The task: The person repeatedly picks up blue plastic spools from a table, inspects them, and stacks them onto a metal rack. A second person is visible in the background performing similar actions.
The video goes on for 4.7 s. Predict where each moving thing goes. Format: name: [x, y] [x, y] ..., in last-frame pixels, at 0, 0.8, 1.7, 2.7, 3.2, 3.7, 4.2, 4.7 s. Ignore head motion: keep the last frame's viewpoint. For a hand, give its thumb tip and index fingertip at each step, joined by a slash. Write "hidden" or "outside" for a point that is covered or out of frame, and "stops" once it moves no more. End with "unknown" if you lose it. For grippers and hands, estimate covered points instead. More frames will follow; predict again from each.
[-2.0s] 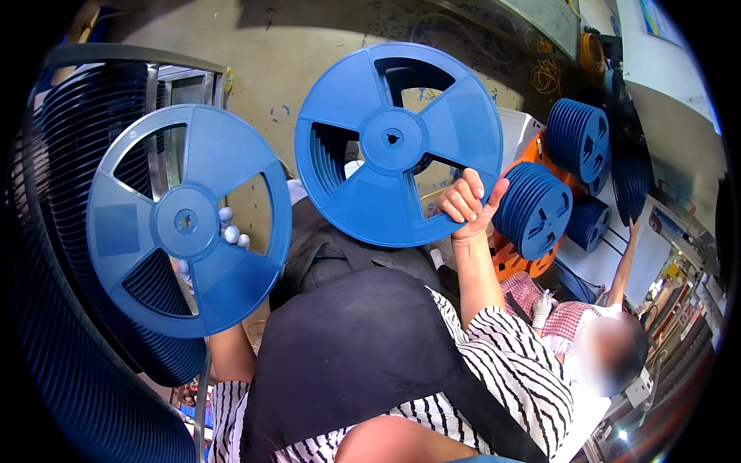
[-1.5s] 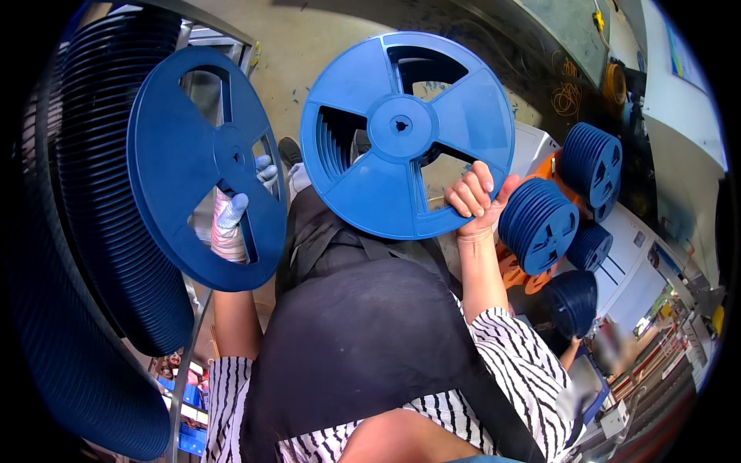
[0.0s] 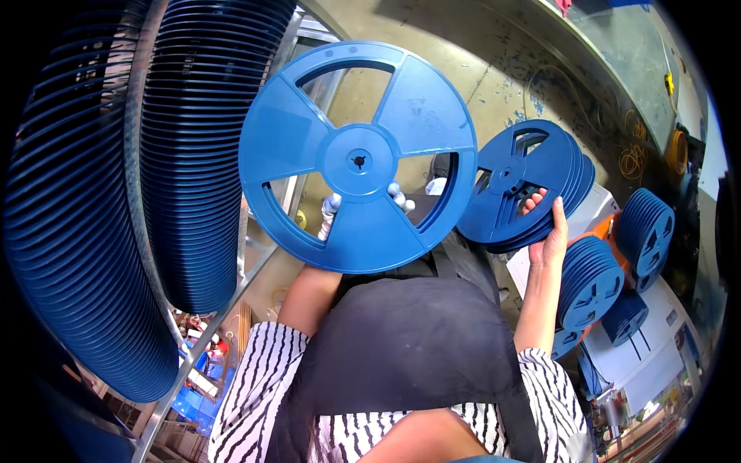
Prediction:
small bunch of blue plastic spools: [358, 159] [371, 179] [361, 163] [390, 152] [420, 154] [353, 166] [320, 143] [247, 123]
stack of blue plastic spools: [523, 185] [499, 109] [510, 142] [489, 154] [484, 159] [502, 164] [458, 123] [407, 81]
left hand: [335, 195]/[390, 173] [386, 234]/[382, 220] [373, 198]/[401, 181] [378, 179]/[393, 169] [427, 192]/[398, 143] [360, 172]/[378, 168] [326, 142]/[342, 139] [241, 120]/[248, 113]
right hand: [559, 196]/[542, 190] [436, 155]/[446, 138] [548, 150]/[520, 148] [566, 203]/[523, 200] [509, 210]/[464, 210] [509, 169]/[509, 170] [468, 140]/[466, 140] [426, 97]/[425, 95]

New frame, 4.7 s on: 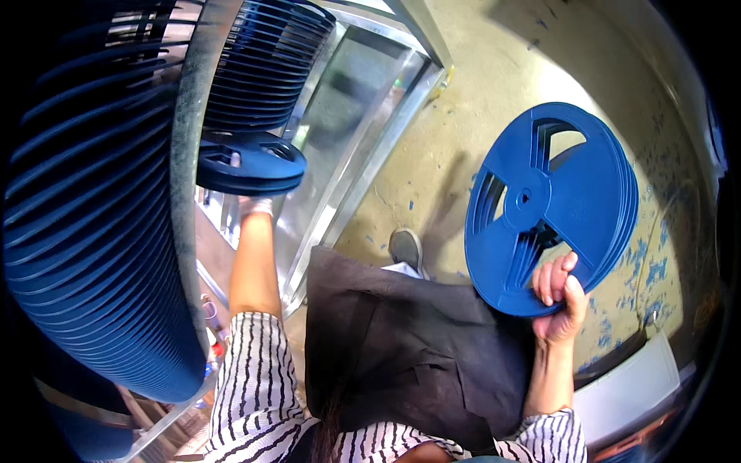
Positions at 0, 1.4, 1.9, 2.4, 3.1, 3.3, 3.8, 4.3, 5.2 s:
stack of blue plastic spools: [546, 206] [526, 236] [521, 227] [501, 175] [533, 211] [537, 212] [535, 216] [501, 170] [578, 207]
left hand: [234, 156]/[251, 143] [263, 217]/[235, 184] [398, 204]/[404, 178] [383, 230]/[386, 227] [419, 258]/[415, 237] [417, 255]/[414, 238] [406, 244]/[409, 238] [379, 199]/[385, 192] [534, 244]/[510, 179]
right hand: [572, 279]/[568, 259] [599, 320]/[595, 308] [603, 341]/[597, 330] [589, 254]/[595, 233] [592, 230]/[586, 231] [596, 236]/[589, 238] [602, 256]/[589, 248] [603, 234]/[598, 196] [567, 305]/[575, 284]

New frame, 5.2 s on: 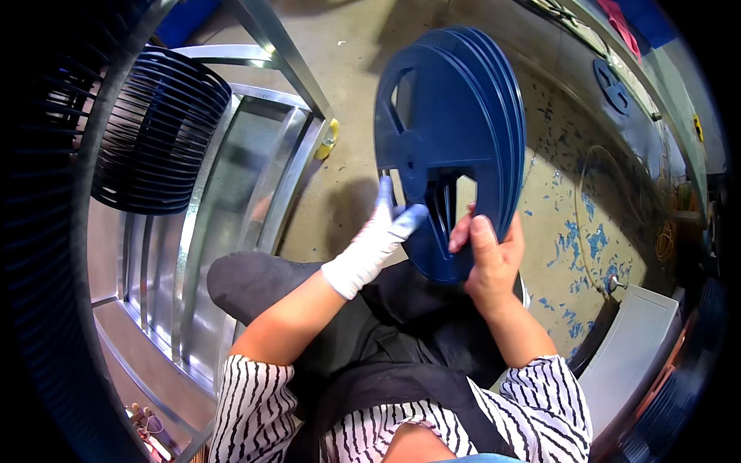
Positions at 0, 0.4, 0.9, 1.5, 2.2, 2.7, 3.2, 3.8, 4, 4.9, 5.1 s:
stack of blue plastic spools: [446, 150] [511, 157] [525, 147] [511, 143] [458, 145] [560, 159] [534, 144] [512, 146] [520, 143] [401, 212] [395, 199]
blue plastic spools: hidden [340, 168] [344, 160] [304, 145] [385, 162] [377, 154] [337, 151] [328, 152] [309, 152] hidden hidden
left hand: [426, 208]/[392, 177] [372, 200]/[401, 175] [337, 200]/[396, 181] [328, 188]/[358, 153] [421, 190]/[436, 183] [365, 187]/[427, 175] [364, 209]/[394, 162] [381, 191]/[384, 164] [356, 185]/[351, 157] [421, 275]/[445, 217] [420, 278]/[444, 218]
right hand: [473, 217]/[473, 203] [568, 197]/[539, 183] [604, 215]/[576, 189] [596, 210]/[577, 191] [454, 257]/[452, 213] [620, 228]/[602, 192] [615, 223]/[596, 195] [610, 218]/[572, 188] [620, 226]/[594, 201] [516, 164]/[531, 156] [491, 188]/[485, 190]

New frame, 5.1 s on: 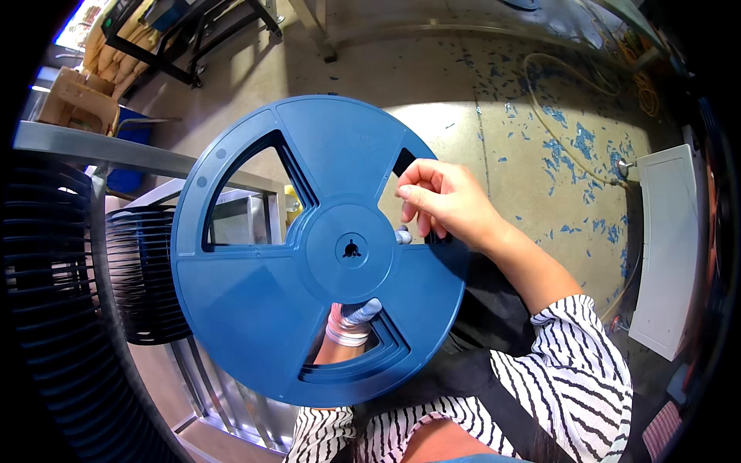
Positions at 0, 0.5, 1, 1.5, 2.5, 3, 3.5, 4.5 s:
stack of blue plastic spools: [328, 249] [331, 252] [334, 247] [333, 238] [317, 234] [294, 281] [262, 352] [205, 324]
left hand: [383, 299]/[385, 235] [384, 304]/[387, 236] [389, 303]/[391, 233] [360, 277]/[379, 221] [366, 270]/[369, 234] [310, 291]/[331, 247] [257, 366]/[258, 341] [191, 316]/[172, 314]
right hand: [404, 187]/[403, 191] [403, 184]/[403, 192] [407, 185]/[403, 195] [433, 172]/[445, 160] [342, 348]/[314, 340] [357, 166]/[341, 146] [358, 212]/[347, 206] [396, 191]/[388, 186]

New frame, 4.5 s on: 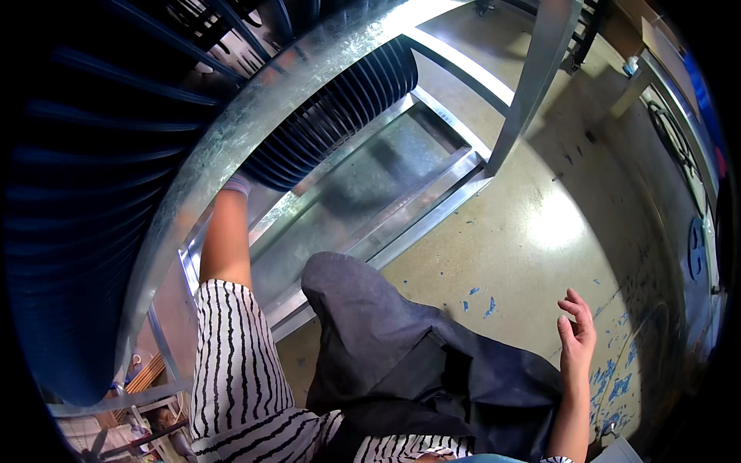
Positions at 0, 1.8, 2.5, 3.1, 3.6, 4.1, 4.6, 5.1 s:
stack of blue plastic spools: [269, 166] [270, 158] [272, 159] [281, 158] [227, 204] [252, 183] [274, 167] [291, 155]
left hand: [266, 145]/[253, 123] [257, 150]/[263, 129] [232, 151]/[234, 132] [205, 149]/[216, 133] [144, 215]/[153, 195] [147, 226]/[155, 208] [248, 149]/[237, 137] [279, 155]/[273, 138]
right hand: [563, 319]/[562, 305] [532, 348]/[532, 328] [529, 341]/[533, 322] [506, 330]/[506, 311] unknown

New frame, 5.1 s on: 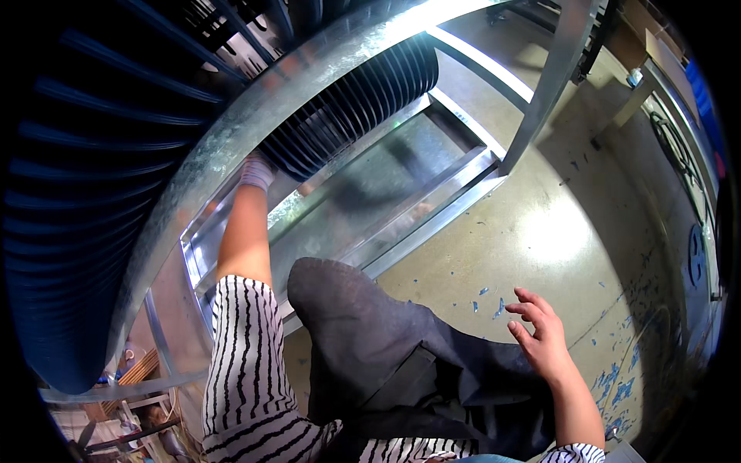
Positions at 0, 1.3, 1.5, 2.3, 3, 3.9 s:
stack of blue plastic spools: [289, 156] [267, 151] [270, 150] hidden hidden hidden
left hand: [278, 154]/[273, 137] [215, 128]/[245, 114] [203, 147]/[227, 139] [342, 380]/[360, 360] [432, 404]/[438, 383] outside

